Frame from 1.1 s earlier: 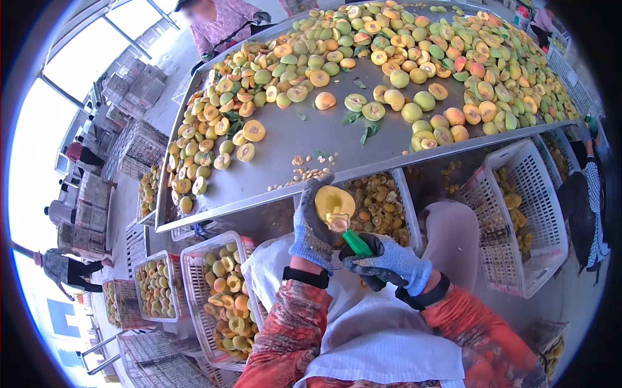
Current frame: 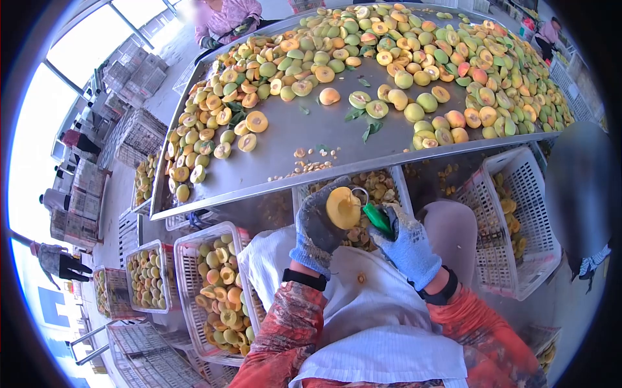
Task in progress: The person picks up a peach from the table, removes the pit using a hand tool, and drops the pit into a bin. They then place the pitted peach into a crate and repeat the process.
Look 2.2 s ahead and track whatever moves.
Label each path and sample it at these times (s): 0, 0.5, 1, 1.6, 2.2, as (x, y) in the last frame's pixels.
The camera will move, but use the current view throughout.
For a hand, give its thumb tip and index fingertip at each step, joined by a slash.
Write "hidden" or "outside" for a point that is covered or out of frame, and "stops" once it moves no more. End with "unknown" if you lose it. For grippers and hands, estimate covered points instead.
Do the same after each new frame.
yellow peach half: (343, 208) (336, 223) (308, 248) hidden hidden
green-handled pitting tool: (375, 215) (355, 242) (326, 278) (344, 225) (328, 260)
left hand: (347, 208)/(343, 182) (317, 197)/(338, 190) (303, 237)/(308, 219) (206, 307)/(198, 297) (335, 258)/(330, 237)
right hand: (372, 229)/(380, 210) (363, 254)/(366, 232) (328, 287)/(321, 269) (355, 241)/(354, 214) (329, 275)/(336, 249)

